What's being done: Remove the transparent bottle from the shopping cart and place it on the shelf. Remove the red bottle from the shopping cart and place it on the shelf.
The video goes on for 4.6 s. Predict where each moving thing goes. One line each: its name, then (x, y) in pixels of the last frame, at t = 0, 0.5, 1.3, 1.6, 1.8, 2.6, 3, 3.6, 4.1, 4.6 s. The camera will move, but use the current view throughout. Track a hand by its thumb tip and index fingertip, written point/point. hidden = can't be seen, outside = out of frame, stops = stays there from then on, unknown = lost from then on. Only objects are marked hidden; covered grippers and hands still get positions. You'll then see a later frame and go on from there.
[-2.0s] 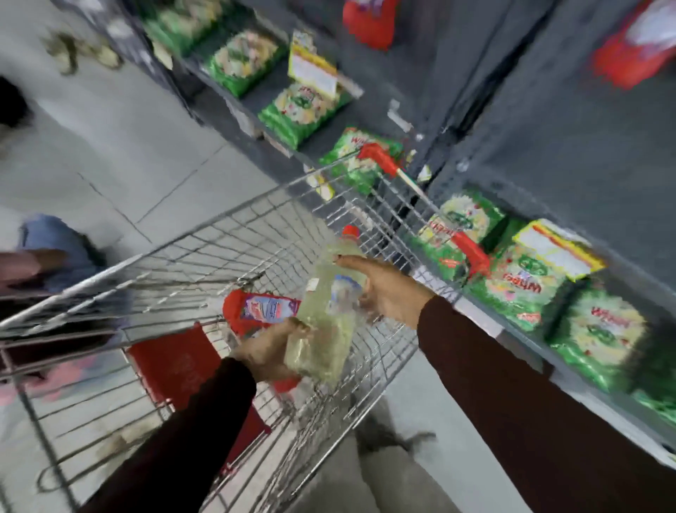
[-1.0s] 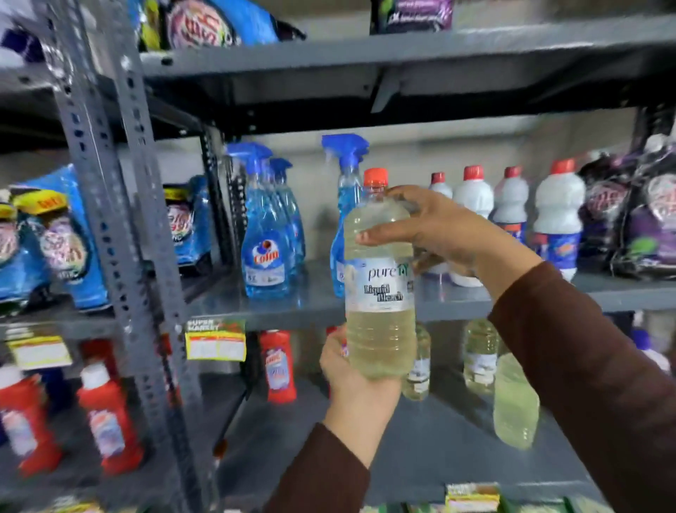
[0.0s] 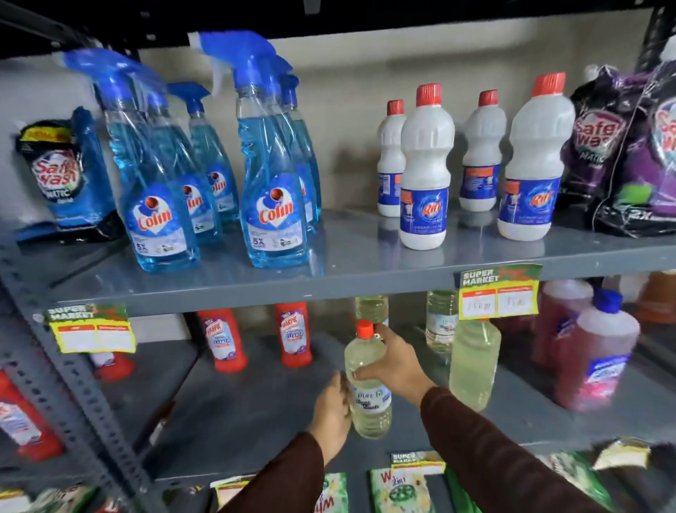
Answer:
transparent bleach bottle with red cap: (369, 383) (372, 364) hidden hidden hidden hidden (371, 367) stops
red Harpic bottle: outside outside outside outside outside outside (135, 455) (316, 146) (302, 290) (280, 406)
left hand: (342, 375)/(363, 378) (341, 352)/(360, 361) outside outside outside outside (74, 446)/(84, 454) (271, 37)/(304, 73) (264, 258)/(278, 254) (253, 396)/(260, 385)
right hand: (354, 378)/(362, 340) (362, 367)/(375, 327) outside outside outside outside outside (331, 274)/(323, 224) (309, 391)/(295, 335) (288, 467)/(284, 437)

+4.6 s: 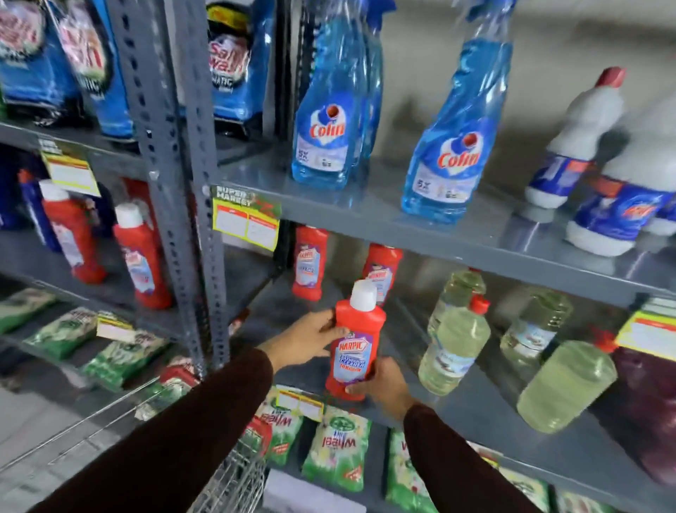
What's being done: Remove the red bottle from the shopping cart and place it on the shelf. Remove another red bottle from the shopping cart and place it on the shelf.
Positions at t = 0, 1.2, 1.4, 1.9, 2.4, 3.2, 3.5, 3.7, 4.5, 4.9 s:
red Harpic bottle: (355, 347) hidden hidden hidden hidden (355, 305) stops
red Harpic bottle: outside outside outside outside outside (246, 237) (404, 58) outside (288, 318) (275, 298)
left hand: (349, 330)/(353, 322) outside outside outside outside (251, 100)/(256, 117) outside outside (312, 269)/(317, 263) (290, 294)/(275, 291)
right hand: (354, 402)/(354, 376) (183, 506)/(162, 491) outside outside outside (239, 326)/(244, 288) (371, 174)/(367, 136) (416, 107)/(417, 69) (276, 366)/(282, 334) (271, 343)/(274, 324)

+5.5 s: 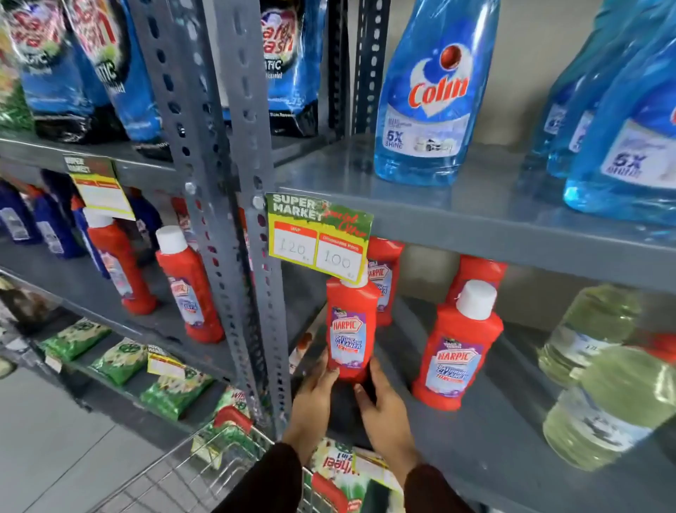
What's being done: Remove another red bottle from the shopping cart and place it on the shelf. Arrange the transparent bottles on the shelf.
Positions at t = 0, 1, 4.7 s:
red Harpic bottle: (351, 326) (370, 338) (370, 338)
left hand: (341, 370)/(339, 352) (384, 425)/(400, 417) outside
right hand: (356, 385)/(370, 351) (473, 440)/(462, 421) outside

